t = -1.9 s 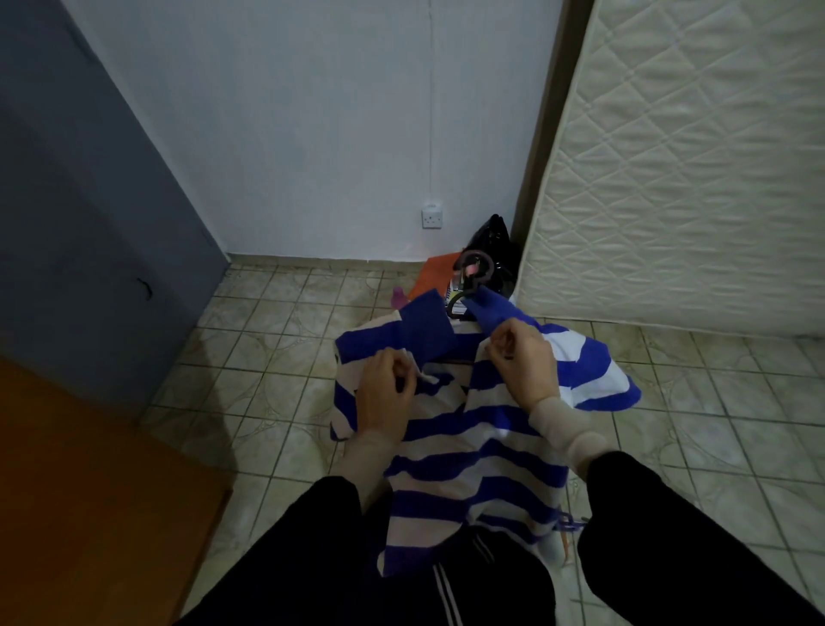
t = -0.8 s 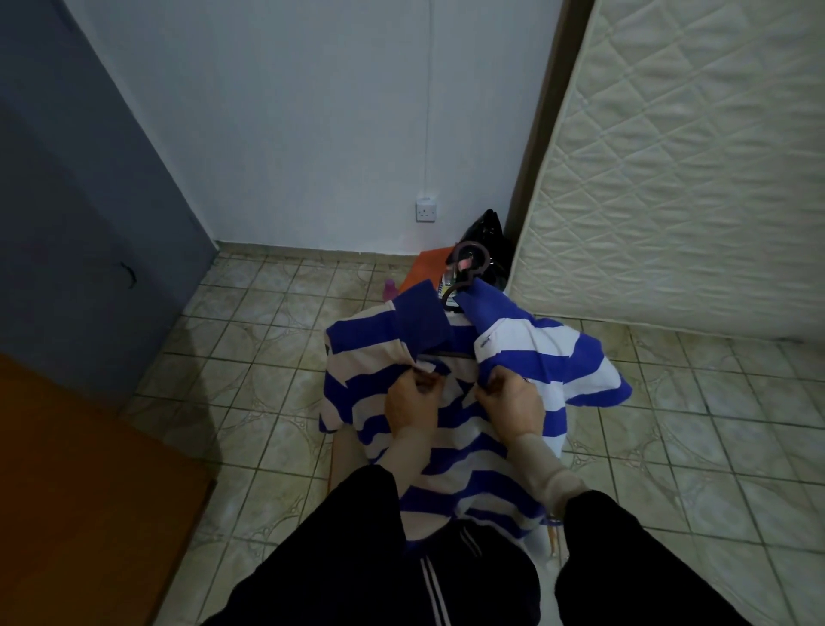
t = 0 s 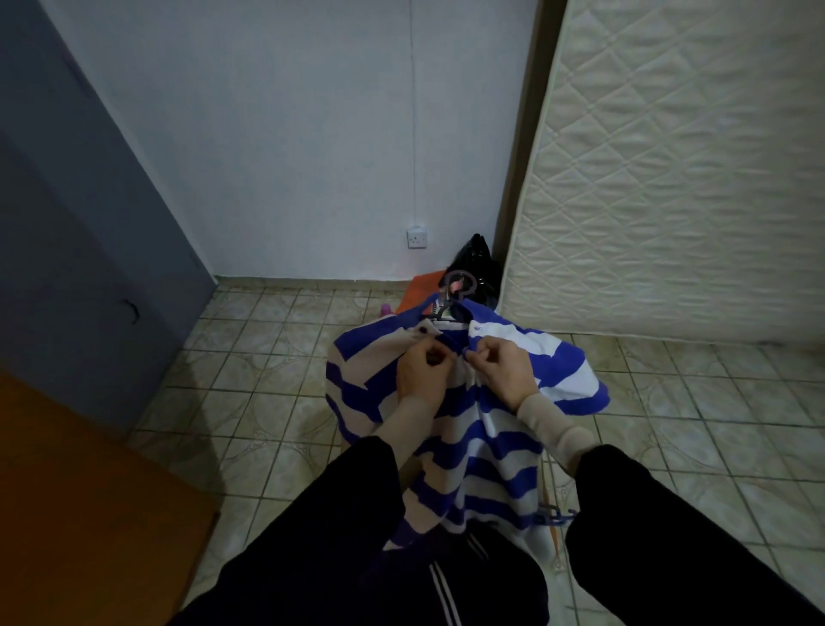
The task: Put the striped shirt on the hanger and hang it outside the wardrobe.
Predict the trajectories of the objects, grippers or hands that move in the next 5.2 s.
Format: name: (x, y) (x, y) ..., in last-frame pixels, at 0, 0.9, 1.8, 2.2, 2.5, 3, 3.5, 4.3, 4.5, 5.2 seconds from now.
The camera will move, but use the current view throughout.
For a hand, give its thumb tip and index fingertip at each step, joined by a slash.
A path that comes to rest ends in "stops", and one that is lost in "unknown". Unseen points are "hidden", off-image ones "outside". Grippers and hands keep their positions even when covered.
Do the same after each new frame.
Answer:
left hand: (451, 353)/(453, 356) (455, 376)/(455, 377) (460, 390)/(452, 378) (450, 383)/(449, 376) (451, 377)/(447, 378) (448, 376)/(444, 380) (430, 382)/(431, 374) (438, 337)/(437, 338) (442, 335)/(438, 339) (444, 340)/(444, 340)
right hand: (464, 351)/(481, 363) (462, 385)/(470, 386) (461, 381)/(464, 381) (459, 381)/(462, 383) (461, 384)/(463, 387) (462, 386)/(462, 388) (477, 366)/(468, 362) (473, 348)/(481, 348) (469, 349)/(478, 348) (456, 339)/(456, 341)

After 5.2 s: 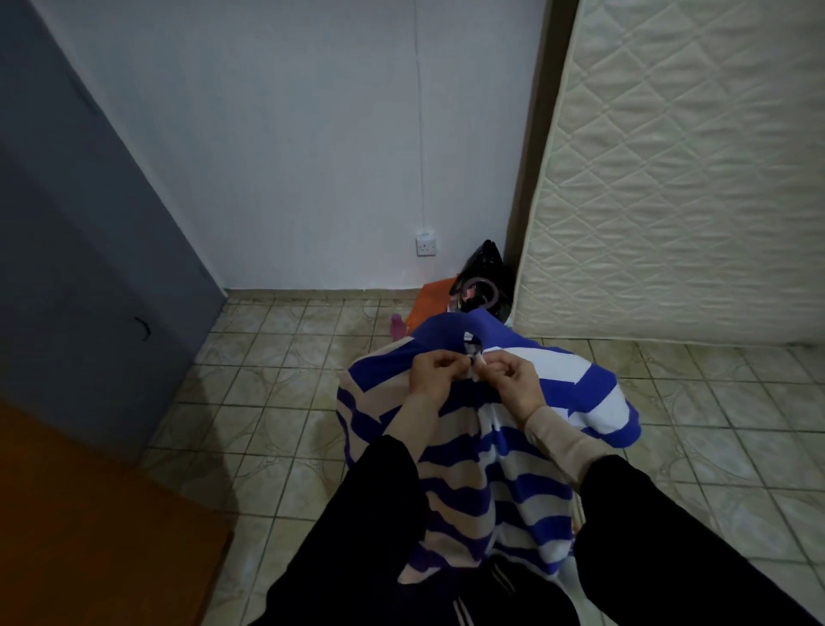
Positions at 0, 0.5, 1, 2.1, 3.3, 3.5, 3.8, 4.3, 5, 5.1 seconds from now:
left hand: (463, 364)/(463, 363) (467, 360)/(466, 360) (477, 374)/(470, 360) (459, 371)/(460, 363) (398, 367)/(401, 358) (400, 342)/(404, 349) (433, 347)/(420, 348) (412, 385)/(407, 371) (398, 368)/(396, 365) (398, 369)/(397, 367)
right hand: (476, 363)/(476, 365) (484, 360)/(472, 362) (482, 362)/(474, 360) (484, 367)/(474, 364) (457, 322)/(465, 314) (428, 357)/(428, 348) (460, 371)/(428, 360) (440, 345)/(419, 323) (422, 315)/(418, 316) (419, 316)/(417, 318)

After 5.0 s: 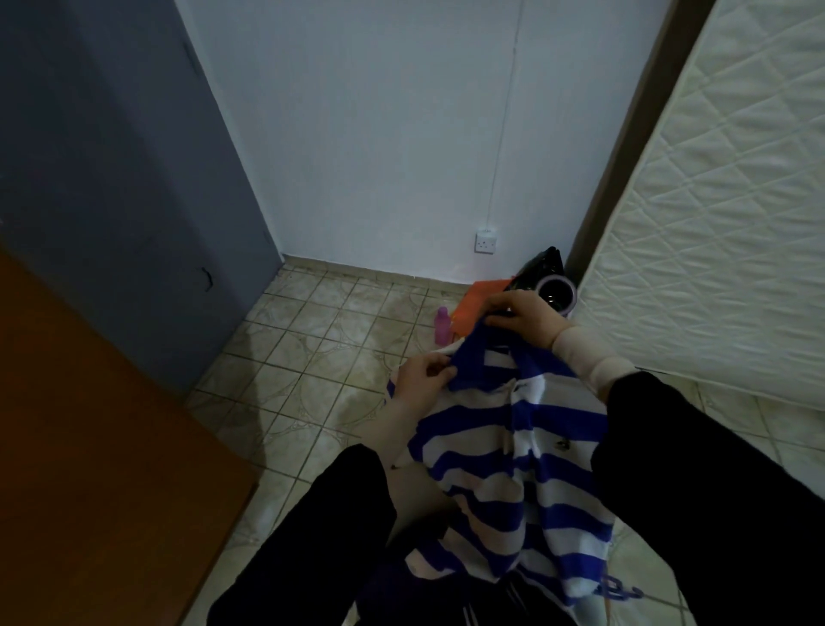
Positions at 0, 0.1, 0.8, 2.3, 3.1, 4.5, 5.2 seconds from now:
blue and white striped polo shirt: (518, 458) (519, 458) (515, 460) (521, 457) (527, 453) (540, 465) (539, 461)
dark purple plastic hanger: (548, 310) (548, 310) (548, 322) (541, 329) (546, 327) (556, 327) (549, 321)
left hand: (452, 368)/(449, 364) (452, 368)/(450, 366) (452, 374)/(450, 374) (486, 322)/(482, 322) (487, 308)/(485, 308) (548, 354)/(569, 347) (560, 349)/(589, 333)
right hand: (487, 318)/(482, 319) (484, 319)/(480, 320) (472, 313)/(468, 316) (473, 376)/(495, 377) (494, 382)/(517, 379) (588, 378)/(601, 387) (600, 384)/(609, 374)

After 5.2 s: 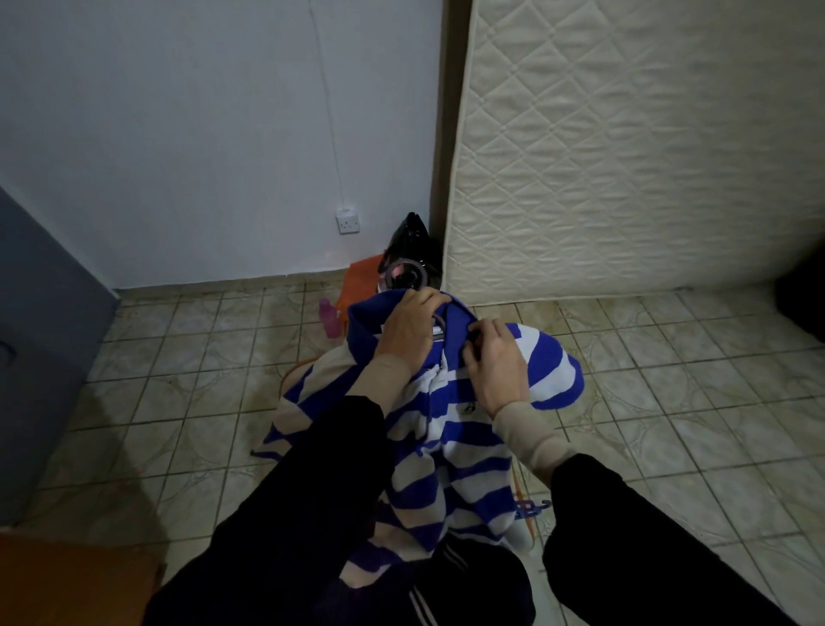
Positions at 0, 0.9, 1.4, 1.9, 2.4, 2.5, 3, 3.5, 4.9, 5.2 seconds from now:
dark purple plastic hanger: (406, 292) (405, 296) (407, 295) (407, 295) (407, 314) stops
left hand: (423, 317)/(445, 293) (430, 320)/(450, 298) (437, 317)/(449, 311) (431, 315)/(445, 303) (385, 331)/(388, 315) (386, 330)/(373, 312) (343, 334)/(352, 307) (326, 321)/(331, 315) (342, 314)/(341, 305) (359, 344)/(343, 319)
right hand: (466, 339)/(472, 327) (469, 328)/(467, 325) (455, 342)/(476, 338) (454, 343)/(477, 332) (439, 313)/(450, 299) (436, 308)/(447, 295) (441, 310)/(444, 307) (446, 299)/(448, 301) (439, 304)/(437, 298) (454, 333)/(443, 300)

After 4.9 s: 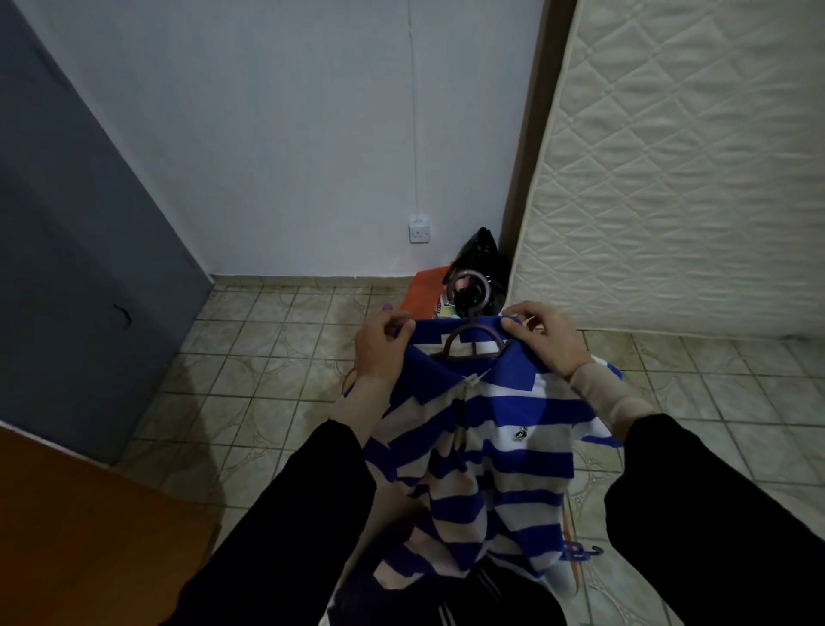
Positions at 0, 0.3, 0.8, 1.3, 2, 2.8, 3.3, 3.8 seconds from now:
blue and white striped polo shirt: (474, 449) (476, 451) (472, 452) (474, 453) (484, 459) (402, 454) outside hidden
dark purple plastic hanger: (473, 330) (474, 333) (474, 334) (474, 332) (459, 312) (307, 201) outside hidden
left hand: (408, 321)/(408, 312) (420, 352)/(408, 326) (404, 332)/(399, 325) (455, 338)/(450, 321) (441, 322)/(439, 310) (261, 215)/(273, 198) outside unknown
right hand: (504, 323)/(502, 316) (516, 354)/(508, 319) (514, 325)/(515, 333) (483, 333)/(484, 322) (474, 311)/(464, 301) (337, 178)/(317, 163) outside unknown

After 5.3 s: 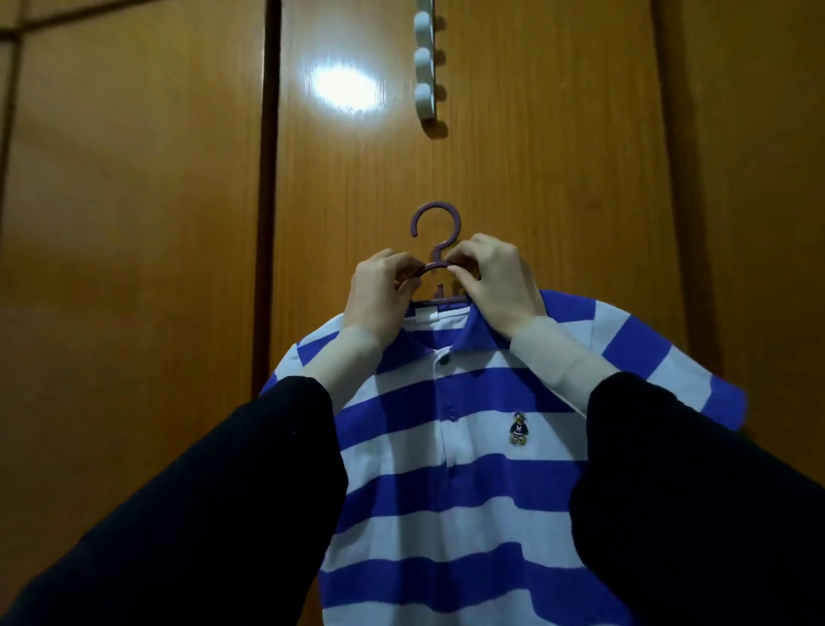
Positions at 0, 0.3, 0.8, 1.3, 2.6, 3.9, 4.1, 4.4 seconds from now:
blue and white striped polo shirt: (458, 478) (429, 379) (444, 329) (448, 334) (449, 348) (435, 404) (436, 417) (438, 414)
dark purple plastic hanger: (438, 279) (416, 195) (426, 152) (427, 154) (428, 174) stops
left hand: (415, 279)/(422, 265) (393, 192)/(399, 178) (405, 146)/(411, 136) (389, 149)/(401, 143) (367, 162)/(372, 165) (352, 363)/(345, 320) (331, 408)/(319, 359) (330, 413)/(321, 362)
right hand: (450, 265)/(447, 258) (427, 180)/(427, 171) (436, 134)/(436, 121) (447, 137)/(453, 128) (484, 148)/(486, 152) (498, 354)/(491, 296) (518, 391)/(514, 336) (534, 395)/(542, 354)

